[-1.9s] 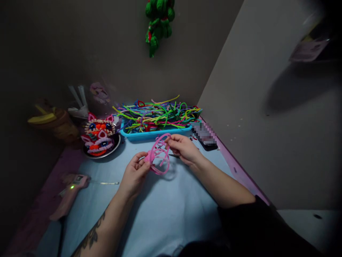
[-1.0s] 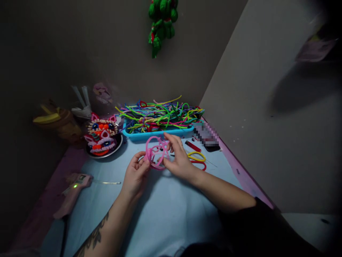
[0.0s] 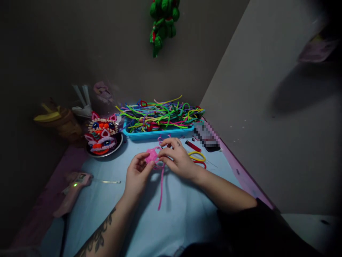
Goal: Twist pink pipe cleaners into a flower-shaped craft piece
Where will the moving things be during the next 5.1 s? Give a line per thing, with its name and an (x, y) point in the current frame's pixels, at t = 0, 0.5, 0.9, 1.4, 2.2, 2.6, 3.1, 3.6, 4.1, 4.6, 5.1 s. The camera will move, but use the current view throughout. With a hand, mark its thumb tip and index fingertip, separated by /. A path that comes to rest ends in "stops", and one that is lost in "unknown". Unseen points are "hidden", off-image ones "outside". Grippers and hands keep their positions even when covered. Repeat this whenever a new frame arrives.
pink pipe cleaner flower piece: (153, 156) (155, 157) (154, 157) (156, 158) (152, 157) (152, 154) (157, 158) (157, 150) (153, 153) stops
left hand: (155, 161)/(149, 155) (157, 163)/(151, 157) (155, 162)/(149, 156) (159, 164)/(152, 158) (154, 158)/(148, 154) (152, 159)/(146, 153) (159, 164)/(153, 156) (149, 158)/(143, 154) (154, 161)/(146, 152) (155, 163)/(146, 156) (154, 160)/(144, 153)
right hand: (160, 157)/(158, 157) (160, 154)/(158, 153) (159, 155)/(156, 156) (158, 159)/(160, 160) (189, 135)/(186, 135) (158, 159)/(156, 151) (157, 154)/(165, 159) (162, 147)/(166, 153) (154, 157)/(156, 155) stops

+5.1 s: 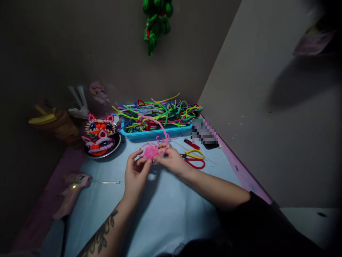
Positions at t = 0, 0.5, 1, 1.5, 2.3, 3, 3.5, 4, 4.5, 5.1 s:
pink pipe cleaner flower piece: (151, 152) (151, 153) (155, 151) (151, 153) (149, 156) (149, 159) (151, 155) (150, 156) (151, 156) (148, 158)
left hand: (152, 160)/(142, 153) (152, 160)/(143, 153) (150, 160)/(143, 157) (155, 165)/(146, 163) (153, 160)/(144, 149) (156, 162)/(152, 157) (150, 158)/(148, 153) (149, 158)/(147, 150) (151, 159)/(148, 152) (156, 160)/(146, 149)
right hand: (151, 157)/(154, 156) (156, 149)/(157, 148) (158, 148)/(161, 153) (155, 152)/(159, 157) (153, 155)/(156, 158) (153, 153)/(156, 158) (154, 152)/(156, 154) (156, 158)/(153, 160) (154, 157)/(156, 144) (153, 160)/(158, 146)

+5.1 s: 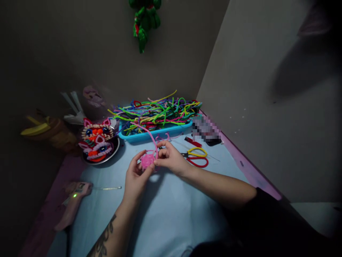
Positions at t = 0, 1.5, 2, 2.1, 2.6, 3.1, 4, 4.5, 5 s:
right hand: (152, 163)/(157, 148) (171, 138)/(169, 140) (159, 165)/(157, 160) (161, 170)/(154, 157) (154, 167)/(153, 143) (160, 172)/(153, 174) (157, 157)/(155, 161) (157, 158)/(155, 159) (156, 161)/(158, 163)

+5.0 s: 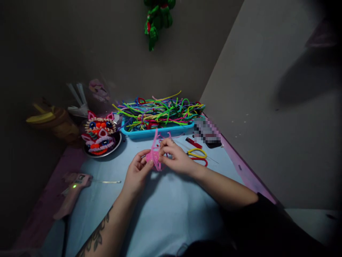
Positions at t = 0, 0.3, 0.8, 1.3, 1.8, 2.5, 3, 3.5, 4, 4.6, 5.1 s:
pink pipe cleaner flower piece: (154, 158) (150, 153) (155, 161) (153, 156) (153, 157) (155, 159) (157, 162) (157, 149) (153, 153) (150, 154) (150, 154)
left hand: (155, 160)/(151, 151) (150, 156)/(144, 147) (157, 161)/(152, 152) (155, 159)/(148, 149) (156, 160)/(148, 152) (158, 161)/(148, 155) (159, 164)/(151, 157) (145, 154)/(141, 154) (151, 158)/(153, 162) (156, 161)/(140, 155) (153, 161)/(142, 152)
right hand: (157, 158)/(160, 160) (160, 155)/(156, 154) (158, 155)/(158, 157) (158, 153)/(160, 151) (157, 154)/(161, 156) (157, 153)/(163, 155) (158, 157)/(162, 155) (163, 144)/(161, 149) (159, 148)/(158, 155) (157, 151)/(156, 157) (156, 154)/(156, 156)

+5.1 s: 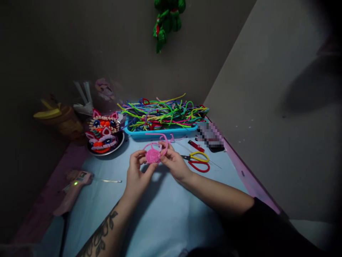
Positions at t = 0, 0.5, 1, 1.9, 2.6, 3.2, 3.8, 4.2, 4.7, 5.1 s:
left hand: (155, 162)/(144, 153) (149, 157)/(143, 152) (158, 163)/(151, 154) (157, 163)/(152, 159) (155, 161)/(148, 158) (155, 161)/(149, 157) (156, 162)/(149, 158) (158, 162)/(150, 158) (158, 162)/(151, 158) (155, 161)/(148, 157)
right hand: (159, 156)/(159, 158) (160, 156)/(161, 158) (160, 156)/(160, 159) (164, 152)/(165, 150) (171, 146)/(168, 145) (168, 147)/(165, 147) (160, 159)/(158, 151) (158, 166)/(158, 145) (162, 163)/(161, 157) (158, 171)/(156, 167)

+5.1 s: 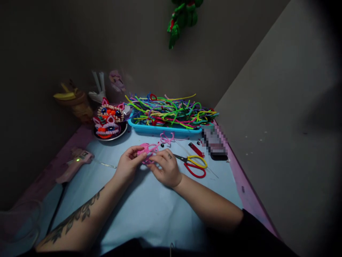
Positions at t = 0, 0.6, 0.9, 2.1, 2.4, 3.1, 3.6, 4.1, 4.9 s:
pink pipe cleaner flower piece: (146, 153) (147, 153) (147, 153) (147, 154) (149, 154) (145, 152) (152, 157) (146, 153) (148, 153)
left hand: (148, 154)/(143, 149) (148, 154)/(143, 150) (151, 157)/(146, 152) (152, 159)/(146, 153) (153, 160)/(148, 155) (148, 154)/(142, 149) (156, 163)/(151, 157) (151, 155)/(145, 144) (152, 158)/(144, 145)
right hand: (149, 164)/(148, 160) (142, 193)/(140, 189) (155, 153)/(154, 151) (153, 154)/(151, 154) (155, 154)/(152, 156) (146, 169)/(142, 172) (161, 143)/(159, 145) (150, 154)/(154, 157) (152, 155)/(153, 153)

